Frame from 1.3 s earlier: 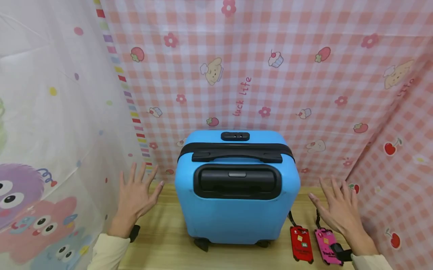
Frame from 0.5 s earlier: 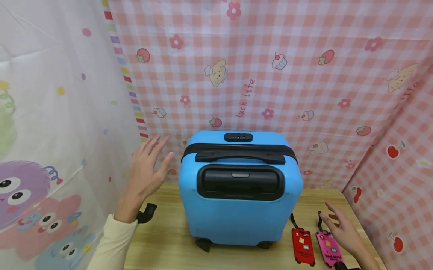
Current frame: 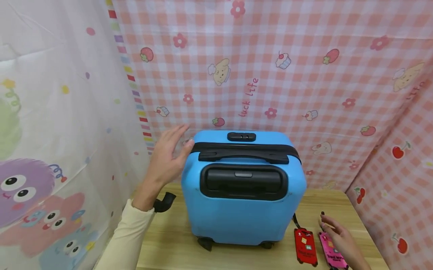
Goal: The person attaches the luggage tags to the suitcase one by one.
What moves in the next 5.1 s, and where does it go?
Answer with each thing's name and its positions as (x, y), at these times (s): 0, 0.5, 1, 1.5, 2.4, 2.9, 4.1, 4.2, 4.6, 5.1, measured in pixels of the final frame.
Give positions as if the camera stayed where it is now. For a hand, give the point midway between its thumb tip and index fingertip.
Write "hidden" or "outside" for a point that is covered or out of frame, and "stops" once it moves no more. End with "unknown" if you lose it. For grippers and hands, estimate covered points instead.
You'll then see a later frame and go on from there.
red luggage tag: (306, 247) (306, 247) (306, 247) (306, 247) (304, 248) (305, 248) (307, 230) (308, 228) (313, 216) (322, 203)
left hand: (192, 134) (209, 134) (214, 140) (215, 146) unknown
right hand: (314, 213) (306, 222) (299, 227) (297, 223) (299, 223) (301, 223) (305, 207) (306, 204) (313, 193) (323, 180)

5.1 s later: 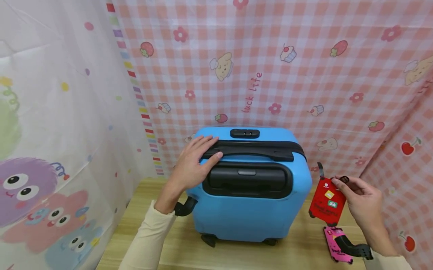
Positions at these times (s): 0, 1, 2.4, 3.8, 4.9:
red luggage tag: (328, 202) (334, 187) (275, 186) (267, 196) (256, 189)
right hand: (329, 178) (337, 161) (275, 157) (259, 166) (247, 160)

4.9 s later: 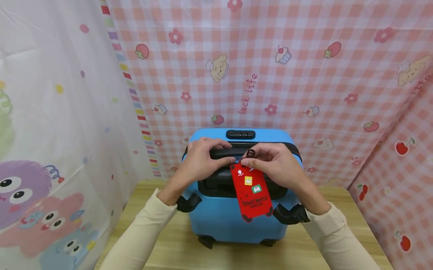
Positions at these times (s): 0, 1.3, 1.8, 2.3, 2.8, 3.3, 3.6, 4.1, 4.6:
red luggage tag: (251, 191) (250, 193) (247, 190) (243, 189) (237, 191) (223, 186) (225, 187) stops
left hand: (232, 153) (234, 147) (233, 143) (232, 143) (230, 141) (231, 143) (230, 146) (232, 150) (232, 151)
right hand: (242, 161) (245, 165) (244, 164) (241, 166) (231, 166) (228, 157) (233, 153) (235, 151) (233, 149)

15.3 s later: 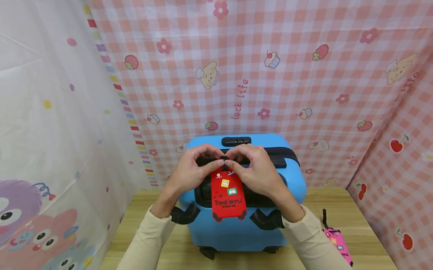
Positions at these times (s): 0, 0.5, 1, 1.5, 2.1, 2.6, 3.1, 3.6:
left hand: (222, 158) (222, 158) (223, 157) (223, 155) (211, 156) stops
right hand: (224, 159) (223, 158) (224, 157) (224, 157) (226, 156) (255, 151) (280, 151) (304, 157)

